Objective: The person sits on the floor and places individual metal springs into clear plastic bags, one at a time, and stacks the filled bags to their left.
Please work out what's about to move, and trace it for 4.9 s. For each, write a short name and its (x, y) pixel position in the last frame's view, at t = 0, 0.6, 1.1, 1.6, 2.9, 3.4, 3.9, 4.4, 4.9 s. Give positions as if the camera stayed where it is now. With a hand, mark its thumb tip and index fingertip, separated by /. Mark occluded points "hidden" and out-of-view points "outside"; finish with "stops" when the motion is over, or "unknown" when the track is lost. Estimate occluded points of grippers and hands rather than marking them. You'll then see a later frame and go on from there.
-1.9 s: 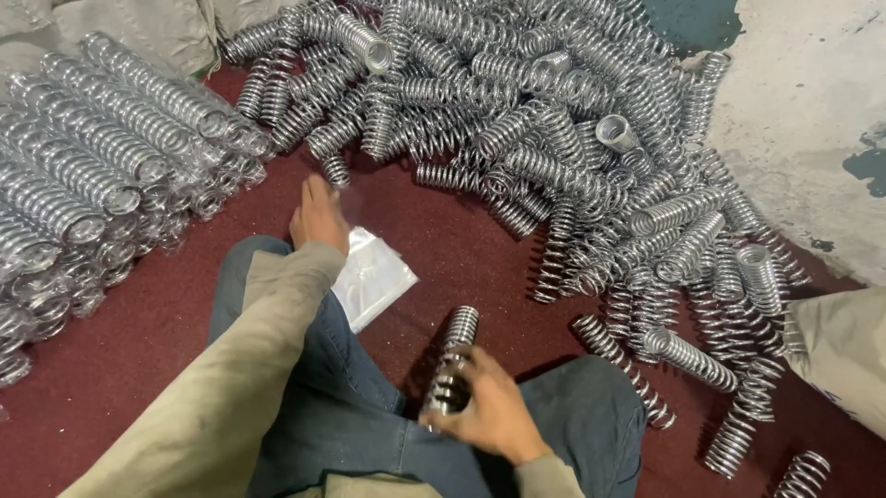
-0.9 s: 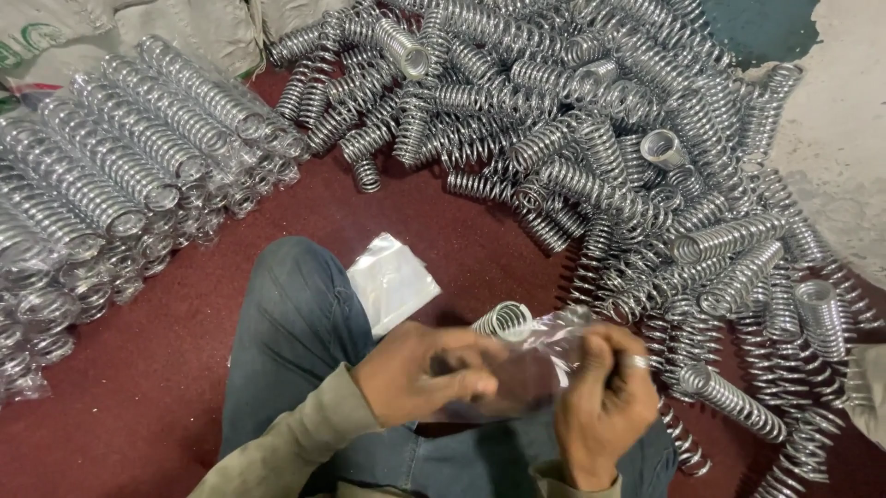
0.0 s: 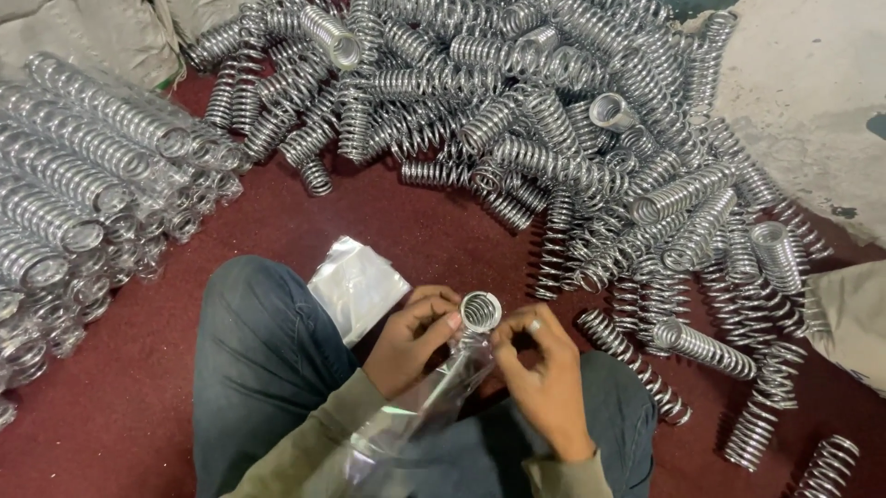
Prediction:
metal coil spring: (475, 318) (464, 327) (473, 329) (470, 343) outside hidden hidden hidden hidden
clear plastic bag: (422, 401) (440, 330) (470, 325) (470, 346) outside hidden hidden hidden hidden
metal coil spring: (554, 246) (554, 246) (554, 246) (554, 246) (554, 246) (544, 242) (457, 305) (472, 293) (471, 303)
clear plastic bag: hidden hidden hidden hidden hidden hidden hidden (372, 213) (438, 345)
left hand: (457, 320)/(462, 330) (423, 352)/(417, 353) (469, 352)/(460, 315) (470, 381)/(465, 330) (52, 309)/(6, 253) (313, 285)/(310, 271) (328, 256)/(334, 255) (350, 197)/(360, 187) (430, 322)/(426, 292)
right hand: (499, 336)/(498, 342) (472, 326)/(478, 319) (477, 357)/(477, 327) (490, 334)/(479, 326) (520, 377)/(527, 336) (530, 311)/(532, 299) (464, 284)/(482, 295) (480, 267)/(494, 288) (484, 316)/(488, 277)

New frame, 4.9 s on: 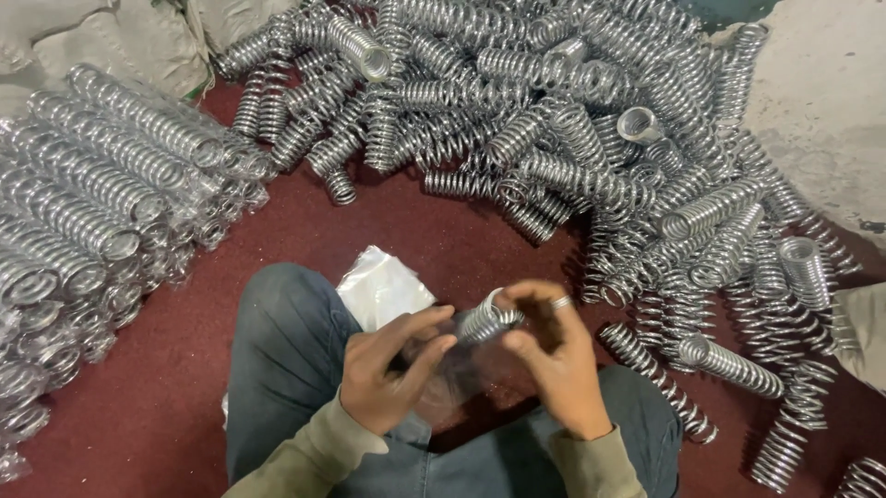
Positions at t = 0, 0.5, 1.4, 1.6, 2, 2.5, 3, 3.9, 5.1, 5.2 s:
metal coil spring: (485, 318) (485, 318) (492, 335) (483, 315) (490, 328) (500, 330) (497, 327) (497, 377) (29, 181) (36, 210)
clear plastic bag: (457, 367) (492, 443) (485, 364) (462, 321) (467, 345) (516, 312) (507, 317) (496, 380) (25, 181) (33, 210)
left hand: (449, 342)/(445, 310) (483, 410)/(487, 404) (468, 335)/(458, 325) (464, 329)/(457, 316) (459, 328)/(463, 317) (466, 320)/(465, 322) (447, 333)/(453, 324) (495, 429)/(480, 362) (135, 256)/(115, 207) (136, 267)/(96, 218)
right hand: (505, 337)/(508, 294) (540, 377)/(536, 390) (491, 335)/(491, 330) (489, 341)/(493, 339) (485, 349)/(509, 296) (566, 288)/(575, 295) (624, 283)/(618, 274) (519, 365)/(514, 353) unknown

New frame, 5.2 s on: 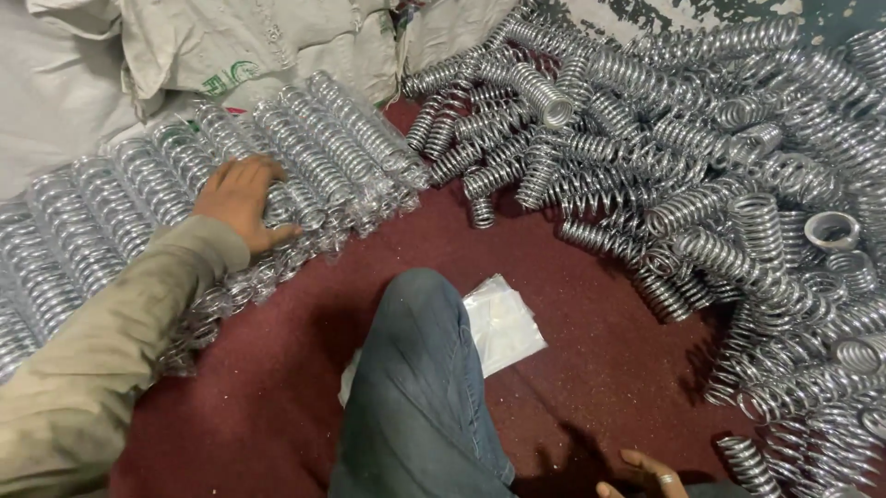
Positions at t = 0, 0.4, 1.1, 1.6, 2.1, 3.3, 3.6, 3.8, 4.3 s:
metal coil spring: (252, 169) (232, 176) hidden hidden hidden hidden hidden hidden hidden
clear plastic bag: (252, 169) (232, 176) hidden hidden hidden hidden hidden hidden hidden
metal coil spring: (803, 391) (782, 381) (601, 363) (596, 356) (622, 382) (622, 382) (622, 382) (612, 381) (579, 390)
clear plastic bag: hidden hidden hidden hidden (568, 415) outside (580, 447) (605, 416) (583, 363)
left hand: (303, 232)/(287, 185) (277, 221)/(254, 181) (459, 280)/(451, 272) (453, 260)/(456, 261) (571, 349)/(581, 363) (559, 408)/(558, 455) (600, 367)/(598, 376) (599, 352)/(594, 363) (539, 371)/(531, 376)
right hand: (607, 492)/(634, 456) (701, 411)/(771, 392) (598, 345)/(622, 363) (586, 332)/(624, 333) (640, 362)/(641, 362) (600, 460)/(597, 469) (647, 396)/(642, 399) (636, 374)/(622, 375) (578, 401)/(577, 391)

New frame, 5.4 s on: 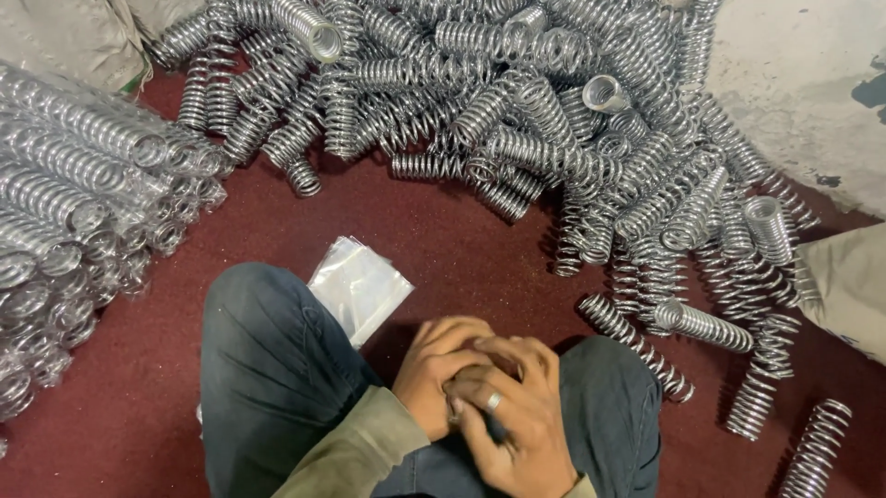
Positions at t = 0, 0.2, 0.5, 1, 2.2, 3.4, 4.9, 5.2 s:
metal coil spring: (460, 394) (473, 394) (470, 397) outside hidden hidden hidden hidden
clear plastic bag: (460, 394) (471, 394) (472, 395) outside hidden hidden hidden hidden
metal coil spring: (664, 198) (664, 198) (664, 198) (664, 198) (608, 236) (456, 307) (458, 316) (467, 301)
clear plastic bag: hidden hidden hidden hidden hidden (454, 444) (458, 302) (468, 291)
left hand: (486, 379)/(496, 363) (515, 404)/(520, 406) (493, 408)/(486, 382) (107, 230)/(68, 174) (309, 259)/(310, 256) (451, 393)/(450, 390) (430, 335)/(434, 305) (463, 338)/(445, 304)
right hand: (460, 396)/(456, 391) (514, 402)/(525, 382) (485, 396)/(495, 351) (485, 413)/(492, 398) (566, 236)/(613, 230) (475, 379)/(482, 391) (448, 353)/(459, 327) (446, 361)/(461, 320)

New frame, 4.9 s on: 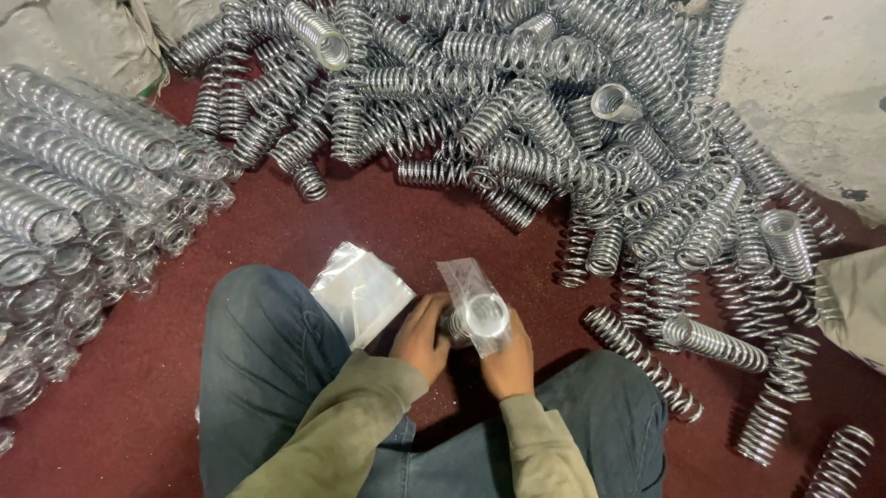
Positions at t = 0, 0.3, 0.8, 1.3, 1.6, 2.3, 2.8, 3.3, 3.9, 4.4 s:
metal coil spring: (473, 318) (482, 303) (462, 372) (463, 408) (345, 267) (98, 180) hidden hidden hidden hidden
clear plastic bag: (473, 304) (484, 293) (462, 371) (464, 407) (348, 267) (98, 181) hidden hidden hidden hidden
metal coil spring: (554, 167) (554, 167) (554, 167) (554, 167) (554, 167) (554, 167) (543, 192) (478, 296) (432, 287) (437, 295)
left hand: (445, 336)/(449, 306) (478, 340)/(460, 305) (485, 366)/(484, 334) (507, 424)/(517, 390) (396, 297)/(384, 258) (195, 232)/(163, 196) (344, 293)/(331, 285) (353, 278)/(333, 270) (328, 237)/(342, 219) (408, 338)/(431, 337)
right hand: (462, 354)/(474, 329) (460, 363)/(476, 323) (461, 367)/(457, 361) (516, 399)/(488, 349) (521, 377)/(539, 328) (531, 306)/(536, 283) (554, 239)/(585, 209) (491, 326)/(517, 291) (429, 310)/(439, 243) (496, 342)/(487, 342)

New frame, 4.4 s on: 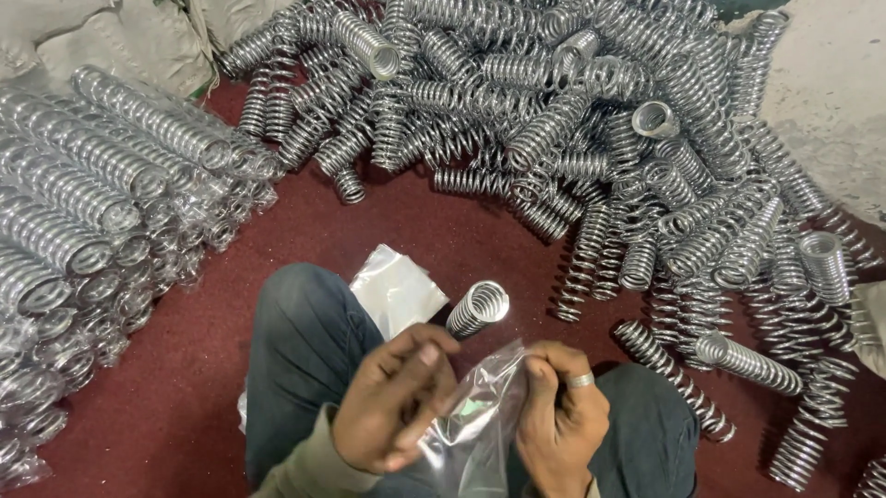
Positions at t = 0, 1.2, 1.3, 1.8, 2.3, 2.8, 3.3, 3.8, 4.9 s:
metal coil spring: (476, 310) (487, 316) (484, 316) (478, 321) (470, 306) (485, 373) (477, 370) (277, 151) (101, 106)
clear plastic bag: (478, 422) (502, 345) (494, 340) (473, 315) (466, 300) (483, 371) (477, 371) (275, 151) (101, 106)
left hand: (447, 353)/(468, 352) (474, 285)/(479, 295) (469, 292)/(473, 302) (449, 340)/(433, 314) (475, 336)/(452, 298) (483, 403)/(470, 352) (498, 375)/(506, 351) (314, 140)/(300, 139) (341, 241)/(321, 234)
right hand: (534, 361)/(525, 359) (503, 299)/(492, 305) (500, 302)/(488, 311) (478, 319)/(475, 315) (478, 351)/(476, 315) (502, 366)/(494, 357) (505, 363)/(510, 331) (501, 400)/(511, 369) (498, 287)/(505, 276)

